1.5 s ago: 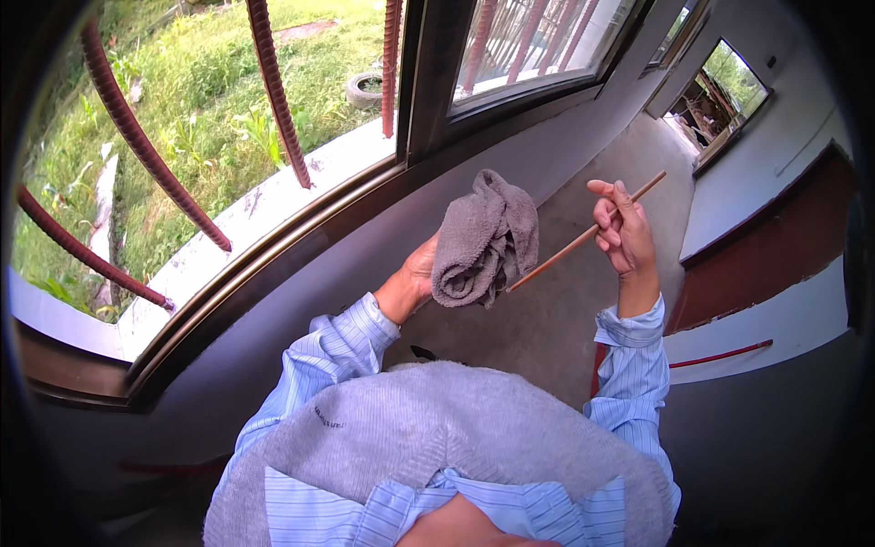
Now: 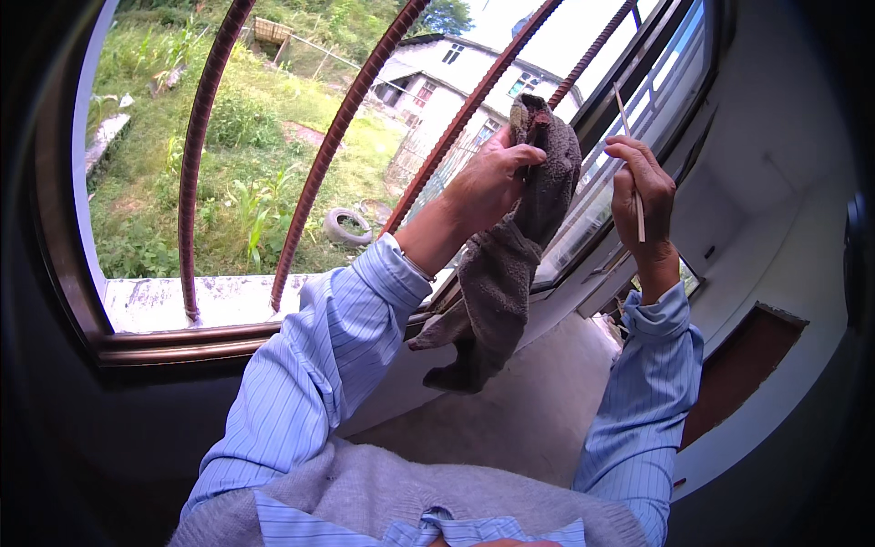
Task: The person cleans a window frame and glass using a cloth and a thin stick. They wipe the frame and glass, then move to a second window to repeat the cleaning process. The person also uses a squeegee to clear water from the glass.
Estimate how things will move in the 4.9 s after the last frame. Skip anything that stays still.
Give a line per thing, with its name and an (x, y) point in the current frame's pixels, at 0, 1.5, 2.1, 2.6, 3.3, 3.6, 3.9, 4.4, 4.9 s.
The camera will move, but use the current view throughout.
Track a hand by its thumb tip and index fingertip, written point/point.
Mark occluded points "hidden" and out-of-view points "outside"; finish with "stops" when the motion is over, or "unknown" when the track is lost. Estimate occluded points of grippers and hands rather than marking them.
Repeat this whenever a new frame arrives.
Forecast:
gray-brown cloth: (517, 239) (521, 188) (617, 84) (618, 90) (594, 236) (569, 265) (453, 337) (391, 351) (427, 312)
thin wooden stick: (633, 161) (578, 154) (664, 18) (689, 40) (664, 93) (632, 94) (540, 168) (521, 275) (502, 297)
left hand: (542, 179)/(556, 150) (551, 118)/(556, 120) (585, 169)/(576, 114) (582, 168)/(575, 122) (574, 373)/(582, 353) (548, 426)/(544, 414) (434, 441)/(428, 430) (360, 405)/(371, 384) (415, 350)/(420, 326)
right hand: (630, 163)/(614, 148) (580, 113)/(581, 124) (660, 8)/(654, 11) (674, 19)/(659, 19) (690, 68)/(679, 77) (638, 52)/(642, 74) (535, 143)/(539, 168) (534, 261)/(532, 276) (509, 285)/(510, 296)

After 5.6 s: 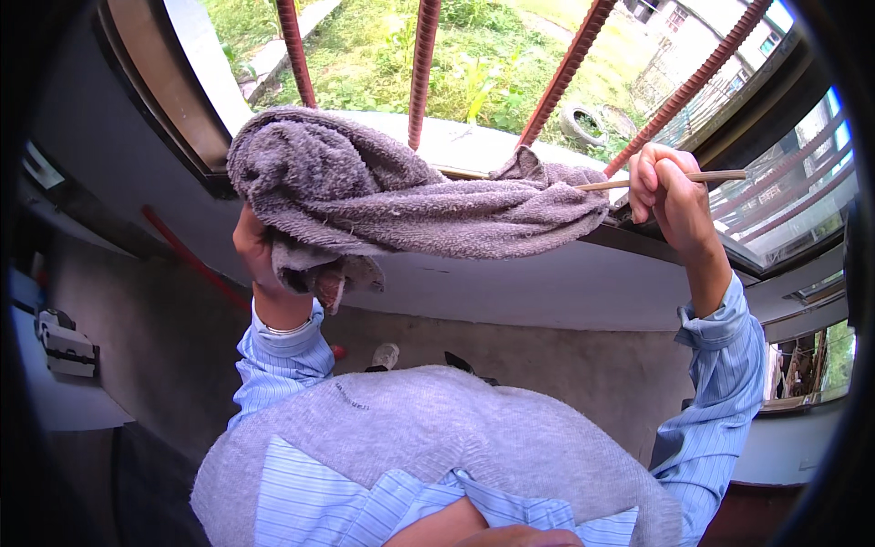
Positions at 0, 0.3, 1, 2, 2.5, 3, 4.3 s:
gray-brown cloth: (383, 202) (308, 247) (432, 172) (612, 133) (658, 187) (645, 185) (415, 185)
thin wooden stick: (659, 181) (574, 147) (548, 108) (764, 139) (767, 239) (751, 229) (517, 142)
left hand: (251, 198)/(290, 155) (165, 292)/(185, 235) (430, 240)/(418, 196) (602, 58)/(609, 56) (665, 140)/(659, 133) (649, 140)/(641, 136) (445, 239)/(432, 189)
right hand: (652, 171)/(653, 189) (588, 130)/(595, 147) (552, 101)/(558, 124) (802, 165)/(791, 162) (787, 240)/(773, 232) (756, 221)/(742, 221) (493, 130)/(482, 125)

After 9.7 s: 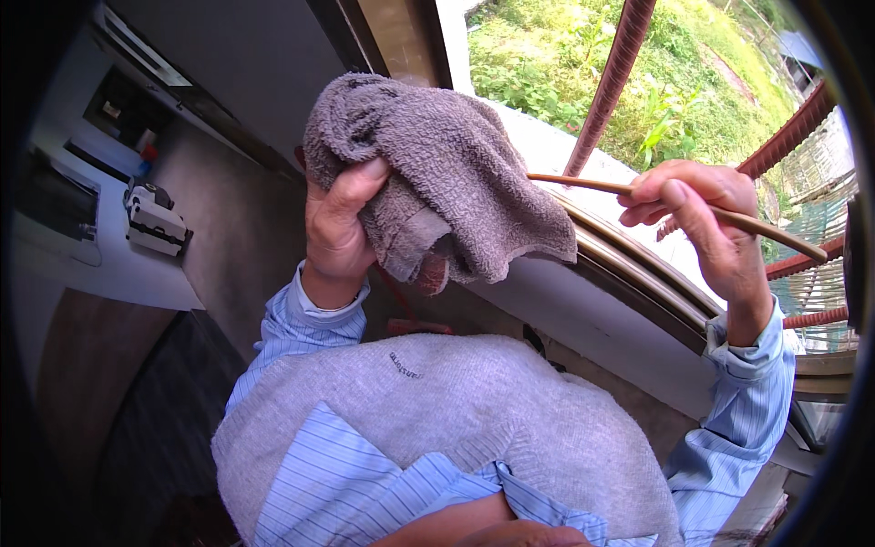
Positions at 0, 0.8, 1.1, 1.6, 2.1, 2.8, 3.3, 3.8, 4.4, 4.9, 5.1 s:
gray-brown cloth: (431, 171) (369, 208) (258, 266) (270, 448) (307, 408) (404, 400) (749, 435) (726, 382) (645, 408) (362, 273) (326, 257)
thin wooden stick: (677, 202) (581, 135) (659, 359) (567, 406) (546, 387) (554, 421) (775, 500) (811, 437) (793, 359) (607, 169) (627, 144)
left hand: (359, 162)/(387, 116) (323, 232)/(326, 181) (175, 327)/(178, 275) (221, 488)/(208, 460) (248, 411)/(255, 377) (328, 370)/(367, 348) (774, 381)/(781, 395) (764, 330)/(768, 342) (621, 442)/(667, 427) (299, 269)/(328, 228) (235, 247)/(269, 214)
right hand: (669, 185)/(644, 198) (531, 103)/(493, 122) (710, 364)/(641, 326) (545, 407)/(537, 403) (562, 373)/(543, 384) (548, 411)/(521, 398) (788, 477)/(787, 450) (806, 414)/(791, 413) (778, 334)/(752, 345) (540, 164)/(523, 183) (588, 125)/(559, 153)

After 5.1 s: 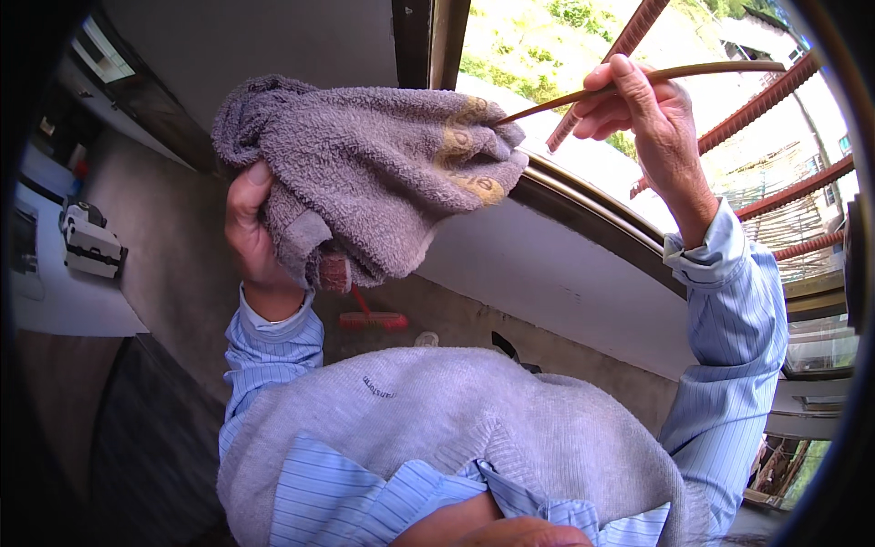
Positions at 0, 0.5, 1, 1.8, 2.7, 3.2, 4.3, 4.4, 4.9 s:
gray-brown cloth: (366, 171) (430, 190) (578, 242) (316, 135) (437, 115) (579, 217) (319, 125) (313, 120) (328, 116)
thin wooden stick: (640, 78) (665, 148) (699, 185) (469, 72) (633, 130) (744, 264) (434, 54) (424, 47) (479, 66)
left hand: (250, 164)/(301, 124) (372, 167)/(403, 135) (581, 245)/(602, 236) (250, 130)/(274, 116) (370, 103)/(417, 100) (587, 177)/(607, 184) (262, 113)/(291, 96) (254, 111)/(279, 95) (266, 86)/(291, 71)
right hand: (618, 62)/(584, 85) (628, 138)/(613, 172) (673, 189)/(679, 213) (405, 79)/(398, 96) (670, 149)/(636, 119) (724, 221)/(702, 227) (375, 69)/(371, 87) (376, 60)/(367, 76) (427, 72)/(420, 97)

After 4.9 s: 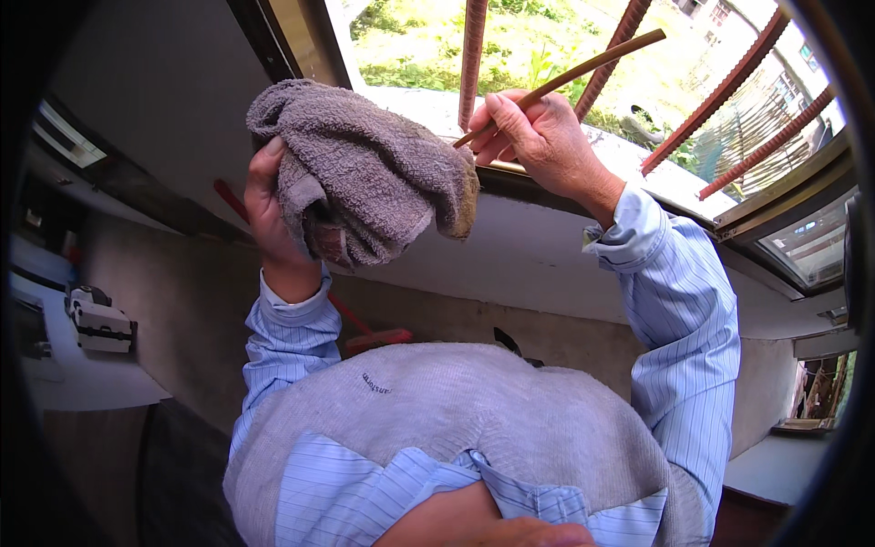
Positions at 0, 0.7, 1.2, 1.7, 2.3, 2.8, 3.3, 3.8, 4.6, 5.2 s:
gray-brown cloth: (366, 171) (525, 243) (314, 492) (303, 539) (202, 488) (139, 438) (108, 407) (88, 345) (68, 303) (57, 291)
thin wooden stick: (554, 85) (742, 287) (588, 360) (524, 358) (369, 374) (236, 318) (160, 282) (157, 263) (104, 250) (94, 246)
left hand: (266, 143)/(298, 116) (432, 184)/(466, 180) (270, 516)/(267, 497) outside (185, 505)/(182, 495) (129, 456)/(126, 448) (101, 419)/(100, 414) (82, 351)/(83, 347) (64, 309)/(65, 304) (54, 296)/(56, 294)
right hand: (491, 95)/(481, 129) (788, 276)/(773, 287) (578, 372)/(581, 373) (525, 371)/(532, 371) (381, 383)/(390, 382) (243, 326)/(255, 327) (163, 293)/(171, 294) (157, 273)/(164, 277) (102, 255)/(106, 257) (92, 250)/(96, 252)

